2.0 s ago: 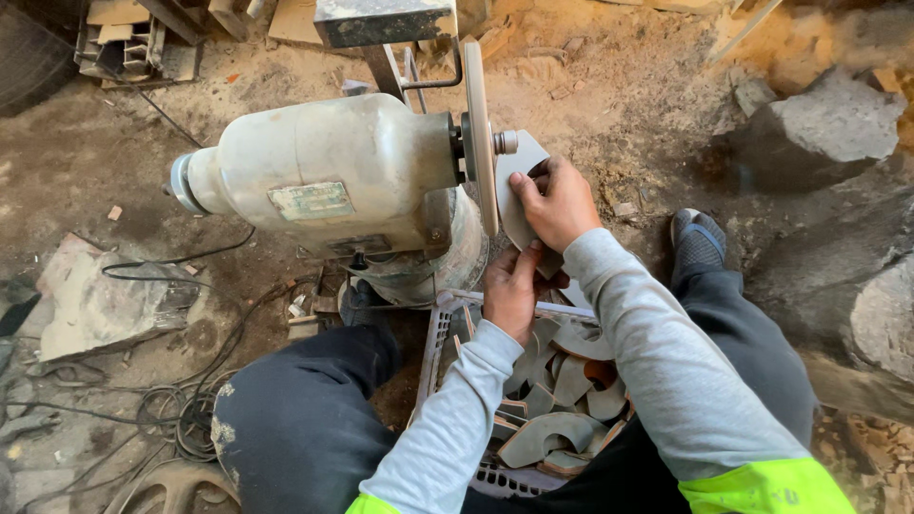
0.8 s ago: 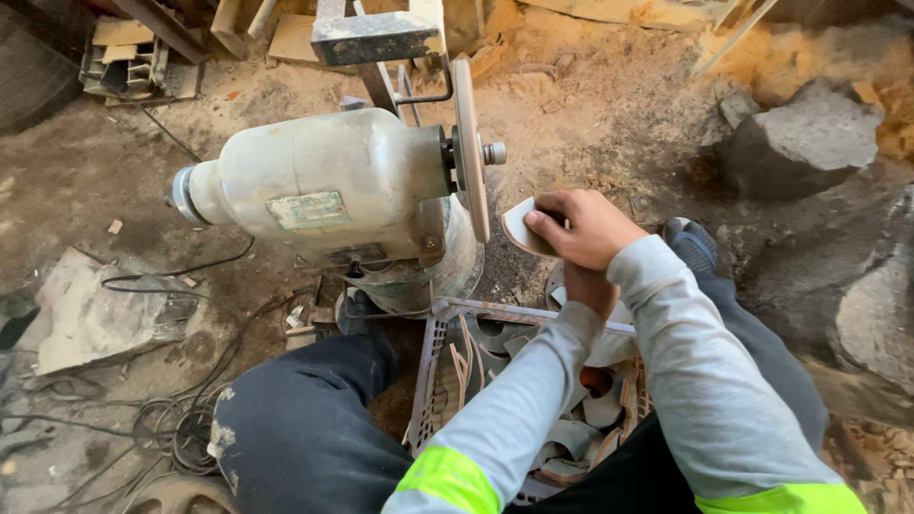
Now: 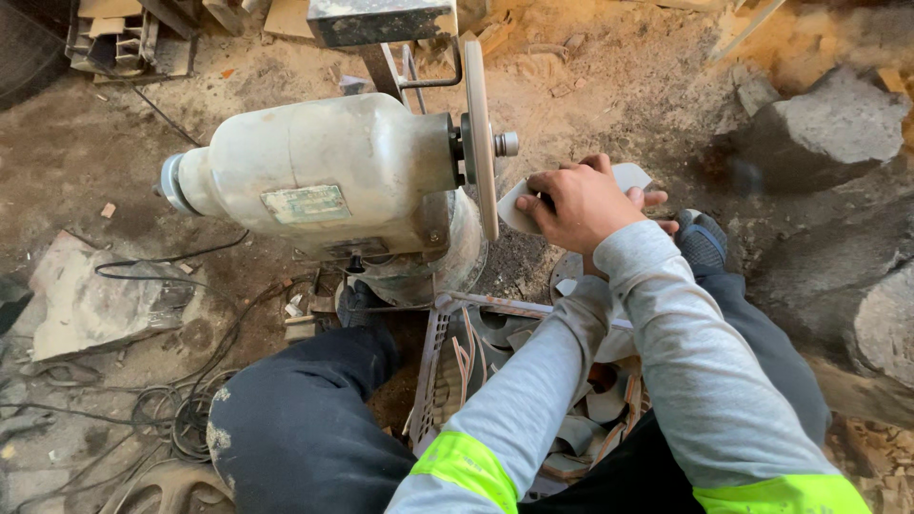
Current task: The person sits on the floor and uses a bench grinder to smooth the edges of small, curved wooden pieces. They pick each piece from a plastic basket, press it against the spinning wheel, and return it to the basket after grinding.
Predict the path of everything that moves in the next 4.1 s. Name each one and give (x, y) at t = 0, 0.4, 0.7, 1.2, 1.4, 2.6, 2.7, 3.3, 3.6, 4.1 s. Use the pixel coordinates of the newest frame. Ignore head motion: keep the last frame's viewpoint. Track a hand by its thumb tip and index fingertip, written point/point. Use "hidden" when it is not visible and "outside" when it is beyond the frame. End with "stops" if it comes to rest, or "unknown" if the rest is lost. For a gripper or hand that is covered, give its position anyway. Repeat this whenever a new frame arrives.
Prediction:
curved gray wooden piece with orange-striped edge: (550, 204) (545, 209) (537, 224) (521, 212) (521, 208) (560, 268) (561, 252) (561, 262) (568, 253) (538, 211)
left hand: (631, 195)/(652, 192) (628, 254)/(626, 236) (593, 262)/(606, 259) (552, 267)/(567, 269) (547, 266)/(560, 269) (603, 329)/(582, 331) (569, 324)/(551, 325) (549, 335)/(543, 328) (555, 319)/(545, 308) (623, 238)/(630, 224)
right hand: (524, 205)/(538, 200) (524, 203)/(543, 204) (524, 199)/(540, 199) (521, 192)/(533, 187) (519, 189)/(530, 185) (568, 262)/(555, 246) (579, 257)/(556, 242) (590, 270)/(569, 254) (588, 244)/(566, 233) (535, 197)/(549, 191)

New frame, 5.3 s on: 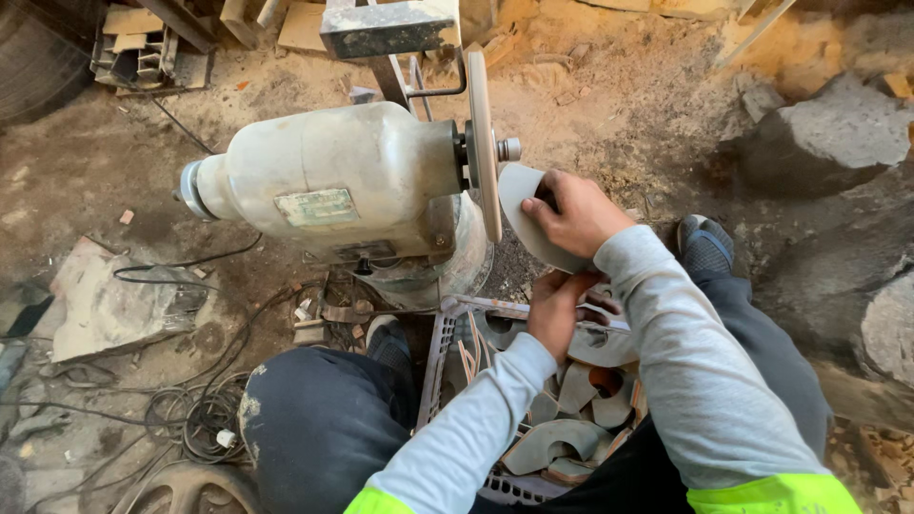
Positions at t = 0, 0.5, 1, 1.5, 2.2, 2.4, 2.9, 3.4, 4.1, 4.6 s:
curved gray wooden piece with orange-striped edge: (531, 226) (522, 213) (519, 204) (525, 230) (562, 334) (523, 330) (518, 337) (533, 349) (556, 364) (596, 286)
left hand: (587, 273)/(603, 272) (546, 270)/(567, 273) (538, 262)/(553, 263) (563, 285)/(581, 288) (504, 366)/(505, 343) (471, 348)/(468, 329) (460, 344)/(471, 332) (465, 338)/(482, 343) (485, 338)/(502, 356) (634, 348)/(626, 334)
right hand: (528, 204)/(541, 198) (522, 194)/(539, 191) (522, 182)/(540, 180) (521, 207)/(540, 197) (615, 358)/(593, 332) (584, 358)/(571, 339) (569, 372)/(562, 348) (555, 378)/(557, 351) (552, 354)/(545, 342) (587, 262)/(575, 248)

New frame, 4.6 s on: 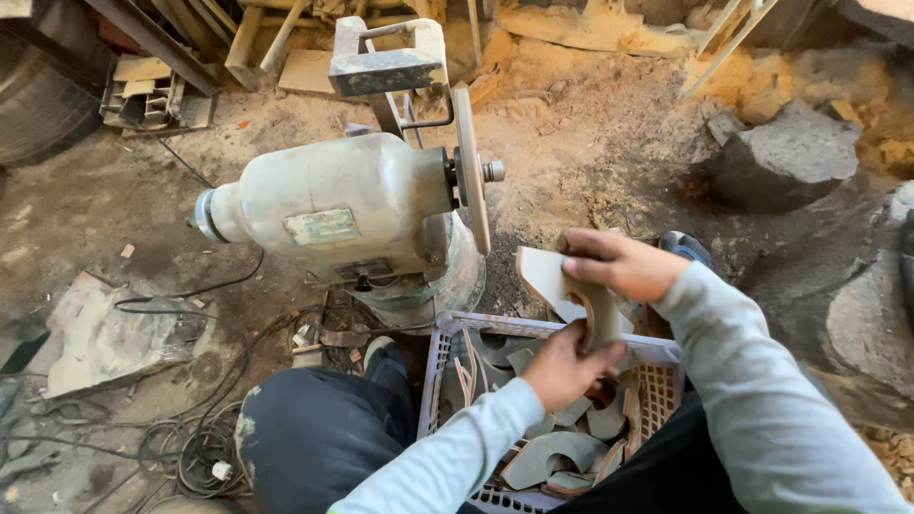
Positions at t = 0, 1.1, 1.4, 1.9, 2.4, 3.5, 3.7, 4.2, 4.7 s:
curved gray wooden piece with orange-striped edge: (577, 291) (541, 233) (540, 232) (547, 247) (529, 246) (536, 262) (530, 249) (529, 243) (532, 253)
left hand: (616, 347)/(608, 335) (609, 270)/(608, 277) (604, 268)/(607, 278) (565, 286)/(574, 291) (524, 287)/(528, 299) (534, 312)/(529, 320) (529, 299)/(536, 302) (521, 280)/(528, 292) (529, 301)/(537, 308)
right hand: (567, 269)/(556, 257) (523, 216)/(527, 211) (524, 213)/(527, 209) (520, 211)/(527, 210) (513, 205)/(520, 209) (517, 214)/(515, 216) (509, 202)/(515, 205) (506, 188)/(516, 195) (506, 204)/(513, 208)

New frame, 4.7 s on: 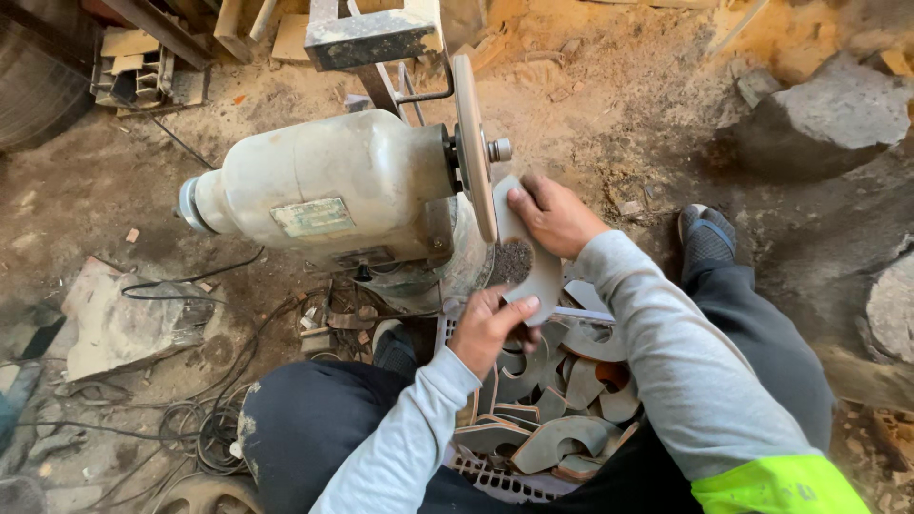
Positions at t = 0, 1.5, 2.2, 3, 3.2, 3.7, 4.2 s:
curved gray wooden piece with orange-striped edge: (538, 250) (538, 246) (571, 251) (549, 229) (545, 226) (541, 227) (540, 246)
left hand: (535, 305)/(544, 312) (531, 297)/(540, 300) (606, 291)/(590, 303) (618, 262)/(619, 257) (615, 262)/(617, 262) (604, 268)/(607, 268) (542, 295)/(552, 292)
right hand: (510, 196)/(518, 198) (514, 184)/(524, 191) (546, 228)/(546, 227) (525, 211)/(528, 199) (523, 207)/(526, 196) (522, 197)/(528, 194) (517, 195)/(528, 196)

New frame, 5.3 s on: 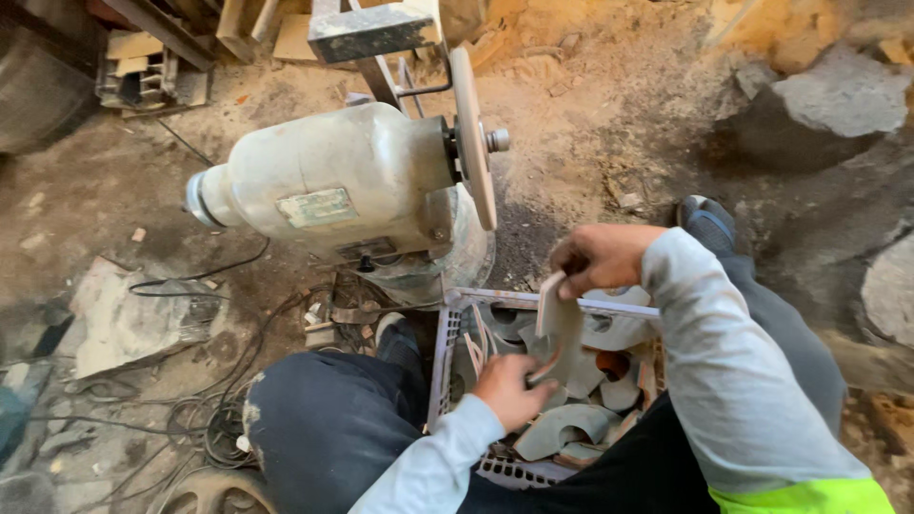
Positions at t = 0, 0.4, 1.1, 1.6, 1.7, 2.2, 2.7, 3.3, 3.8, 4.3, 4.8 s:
curved gray wooden piece with orange-striped edge: (558, 326) (468, 336) (508, 348) (529, 399) (528, 394) (522, 361) (510, 343) (536, 333) (546, 351) (596, 289) (597, 281)
left hand: (552, 379)/(540, 369) (401, 350)/(404, 334) (485, 397)/(474, 380) (525, 422)/(538, 380) (531, 415)/(533, 380) (530, 402)/(510, 365) (498, 381)/(493, 353) (501, 395)/(510, 350) (525, 380)/(527, 355) (572, 337)/(575, 327) (644, 350)/(626, 350)
right hand: (559, 292)/(557, 283) (542, 336)/(537, 323) (552, 322)/(537, 308) (545, 326)/(525, 327) (544, 329)/(521, 325) (546, 343)/(516, 320) (552, 328)/(544, 323) (550, 336)/(542, 322) (564, 349)/(544, 339) (575, 262)/(563, 262) (591, 229)/(587, 261)

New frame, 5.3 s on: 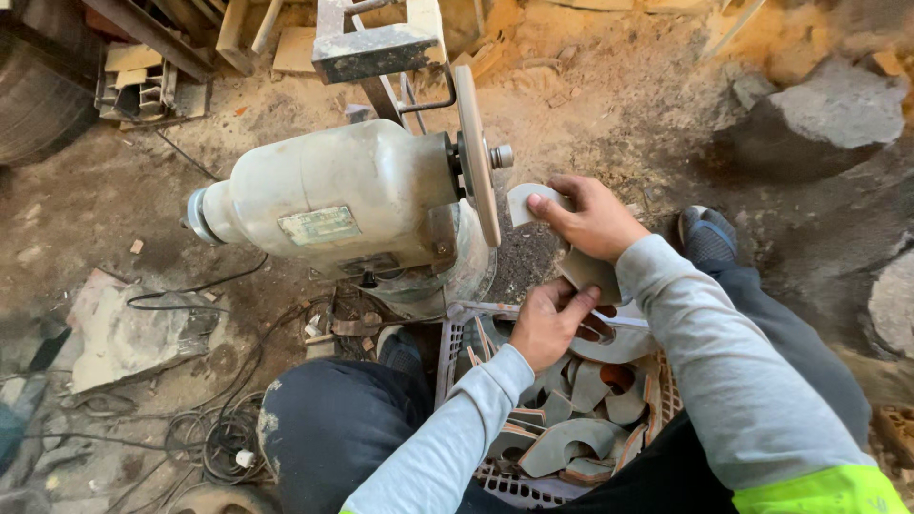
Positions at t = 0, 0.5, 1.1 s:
curved gray wooden piece with orange-striped edge: (566, 236) (555, 222) (569, 292)
left hand: (595, 291)/(604, 297) (577, 275)/(586, 282) (569, 348)/(565, 345)
right hand: (533, 203)/(539, 208) (519, 191)/(529, 188) (548, 268)/(552, 260)

